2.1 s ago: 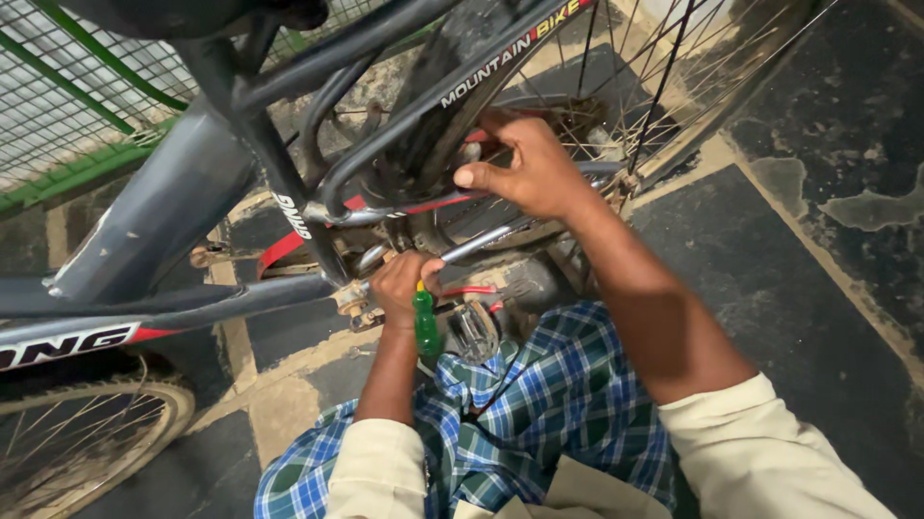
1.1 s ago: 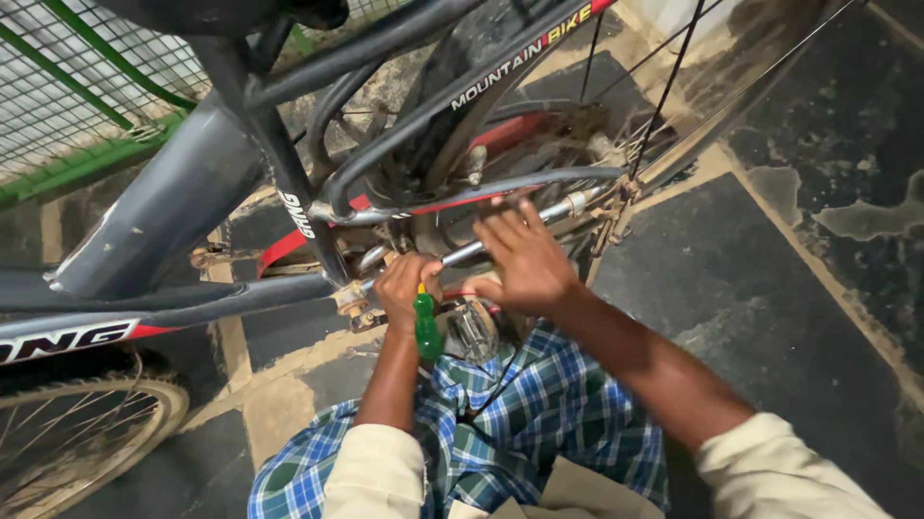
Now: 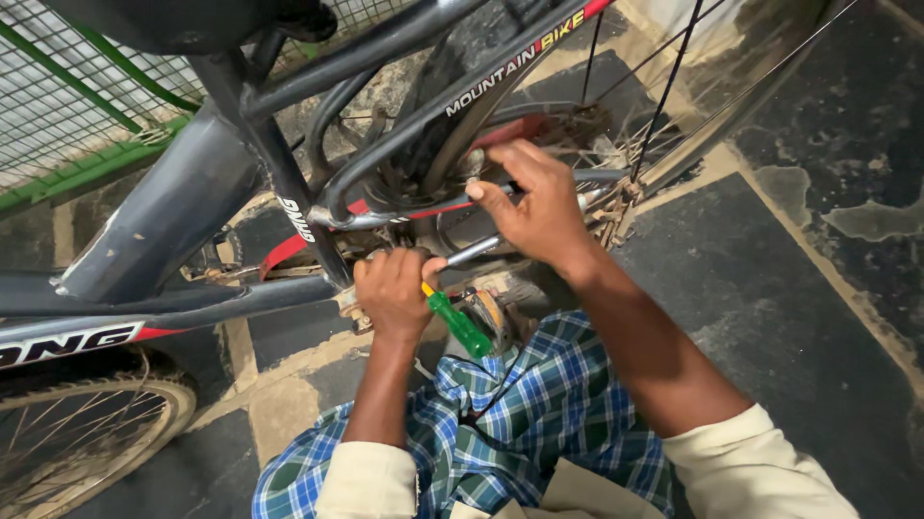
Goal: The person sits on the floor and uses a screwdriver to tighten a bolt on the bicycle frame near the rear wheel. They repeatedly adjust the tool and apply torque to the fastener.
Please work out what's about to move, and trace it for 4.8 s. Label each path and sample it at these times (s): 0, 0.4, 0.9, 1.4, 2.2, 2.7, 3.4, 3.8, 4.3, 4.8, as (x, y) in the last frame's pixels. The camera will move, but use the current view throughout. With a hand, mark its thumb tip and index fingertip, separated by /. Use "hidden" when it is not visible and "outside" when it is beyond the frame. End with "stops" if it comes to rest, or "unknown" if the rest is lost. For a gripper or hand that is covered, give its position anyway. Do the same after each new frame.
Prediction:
green-handled screwdriver with yellow shaft: (453, 319) (442, 319) (417, 312) (427, 312) (423, 327) (395, 336) (363, 305) (362, 256) (340, 264) (332, 282)
left hand: (444, 255)/(420, 265) (433, 258)/(417, 261) (419, 255)/(411, 261) (421, 255)/(411, 261) (424, 283)/(414, 279) (396, 303)/(378, 293) (387, 287)/(382, 270) (357, 278)/(360, 254) (360, 282)/(362, 262) (371, 282)/(369, 268)
right hand: (466, 185)/(485, 154) (468, 179)/(492, 167) (469, 178)/(491, 149) (467, 188)/(505, 189) (446, 431)/(431, 368) (414, 382)/(405, 376) (367, 358)/(311, 340) (349, 277)/(365, 241) (334, 281)/(332, 245) (352, 283)/(299, 279)

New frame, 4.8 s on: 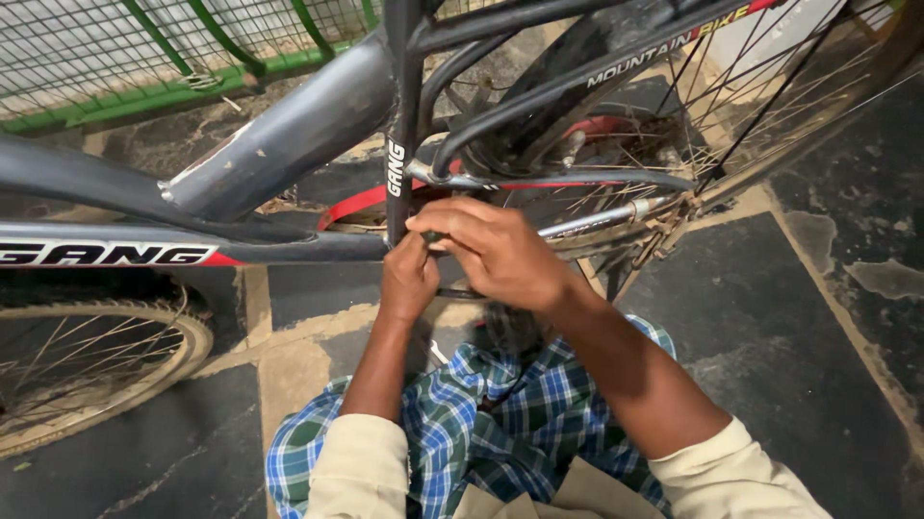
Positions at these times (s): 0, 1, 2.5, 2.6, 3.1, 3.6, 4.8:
green-handled screwdriver with yellow shaft: (433, 235) (423, 227) (464, 237) (465, 235) (453, 221) (437, 227) (440, 236)
left hand: (427, 253)/(431, 237) (438, 253)/(442, 243) (418, 235)/(424, 222) (419, 236)/(424, 222) (407, 232)/(412, 221) (426, 240)/(433, 221) (434, 249)/(439, 224)
right hand: (447, 241)/(408, 225) (400, 242)/(386, 203) (478, 248)/(475, 232) (468, 242)/(472, 219) (449, 217)/(462, 191) (445, 236)/(434, 206) (436, 248)/(425, 216)

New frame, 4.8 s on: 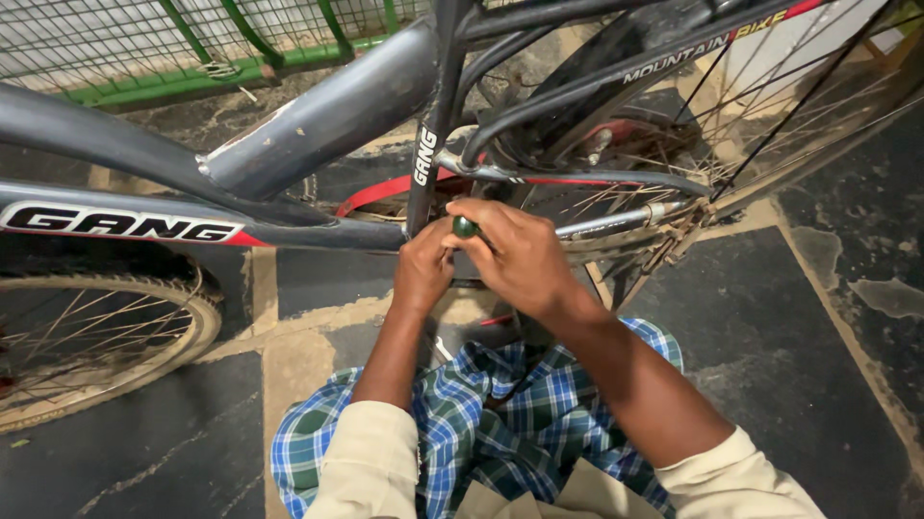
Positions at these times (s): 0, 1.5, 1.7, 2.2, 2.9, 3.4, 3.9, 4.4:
green-handled screwdriver with yellow shaft: (463, 226) (473, 221) (472, 222) (471, 225) (468, 219) (476, 214) (487, 219) (488, 234)
left hand: (450, 242)/(457, 216) (443, 228)/(445, 218) (441, 230)/(445, 220) (430, 226)/(433, 224) (450, 238)/(459, 216) stops
right hand: (458, 239)/(451, 205) (474, 223)/(472, 192) (454, 259)/(443, 238) (481, 229)/(487, 205) (452, 225)/(453, 192) (459, 221)/(462, 195) (468, 220)/(478, 198) (467, 241)/(485, 217)

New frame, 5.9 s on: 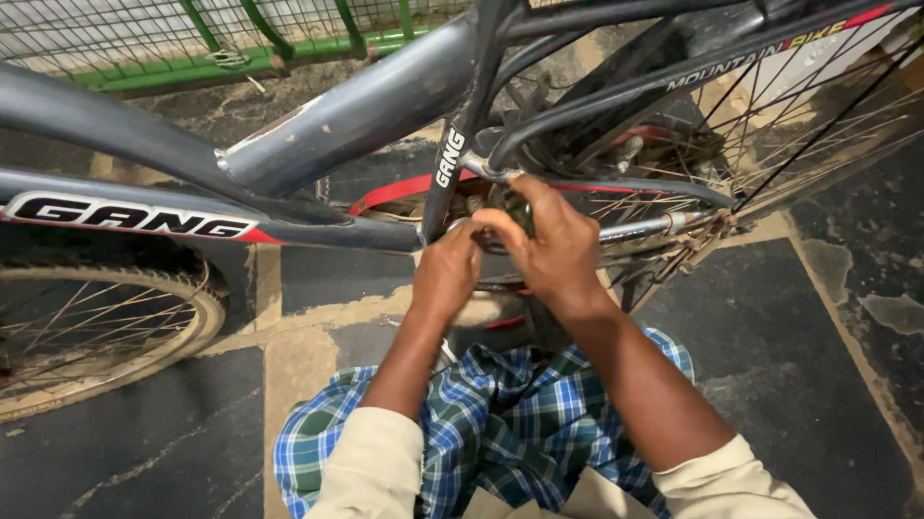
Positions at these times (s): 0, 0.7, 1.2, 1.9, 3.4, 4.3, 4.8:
green-handled screwdriver with yellow shaft: (517, 212) (492, 239) (503, 226) (521, 207) (530, 217) (518, 216) (506, 219)
left hand: (473, 244)/(481, 222) (473, 246)/(480, 230) (474, 246)/(473, 236) (467, 226)/(470, 212) (488, 240)/(490, 226) (476, 241)/(478, 230) (469, 239)/(478, 221)
right hand: (489, 215)/(514, 179) (474, 241)/(490, 212) (449, 255)/(440, 223) (502, 210)/(530, 174) (508, 216)/(537, 187) (499, 217)/(524, 190) (481, 220)/(507, 196)

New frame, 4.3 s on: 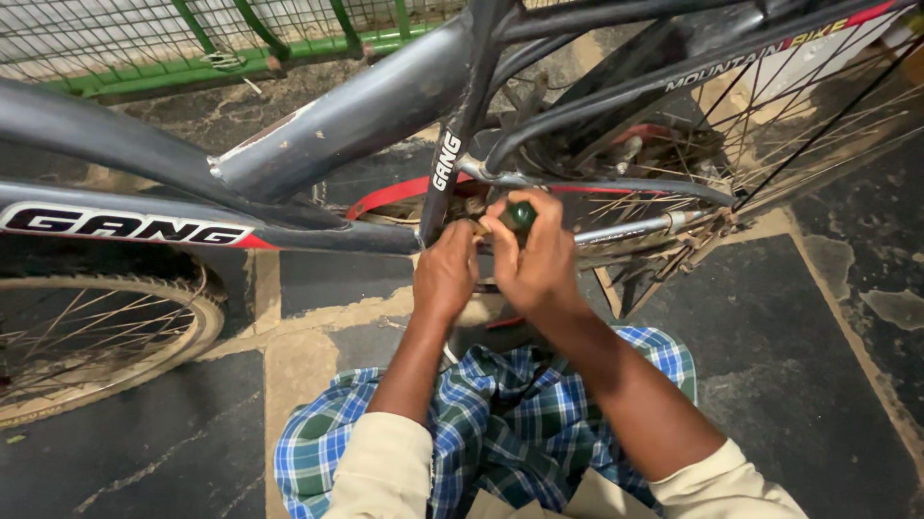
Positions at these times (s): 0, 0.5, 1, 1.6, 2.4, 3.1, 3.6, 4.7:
green-handled screwdriver with yellow shaft: (514, 218) (502, 221) (505, 264) (486, 260) (485, 263) (485, 287) (538, 232) (526, 230)
left hand: (474, 243)/(475, 232) (466, 242)/(475, 223) (475, 254)/(481, 229) (472, 253)/(480, 237) (475, 248)/(480, 231) (483, 259)/(482, 234) (460, 237)/(462, 217) (448, 231)/(453, 216)
right hand: (495, 219)/(519, 192) (478, 222)/(503, 198) (481, 259)/(499, 244) (471, 254)/(488, 234) (474, 255)/(482, 237) (481, 284)/(480, 263) (534, 235)/(553, 212) (498, 234)/(539, 213)

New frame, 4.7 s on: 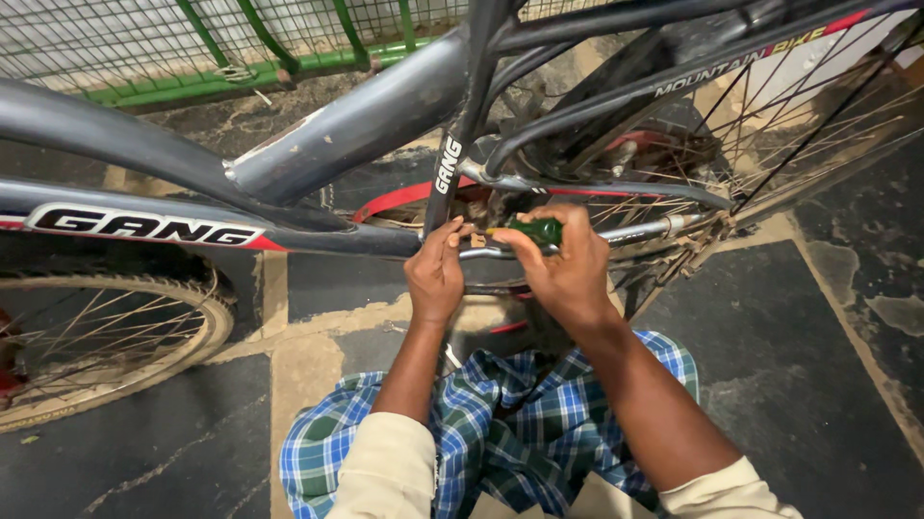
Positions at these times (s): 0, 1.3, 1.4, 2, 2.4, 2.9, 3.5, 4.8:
green-handled screwdriver with yellow shaft: (528, 231) (548, 227) (545, 230) (540, 253) (549, 249) (538, 251) (552, 251) (565, 266)
left hand: (452, 232)/(457, 218) (484, 239)/(480, 228) (478, 242)/(478, 233) (479, 248)/(486, 227) (479, 244)/(486, 228) (478, 247)/(487, 233) (455, 236)/(454, 224) (471, 239)/(466, 212)
right hand: (501, 234)/(540, 213) (523, 214)/(566, 213) (523, 213)/(563, 218) (512, 250)/(549, 235) (526, 239)/(551, 236) (523, 250)/(541, 239) (553, 242)/(578, 241) (547, 261)/(563, 259)

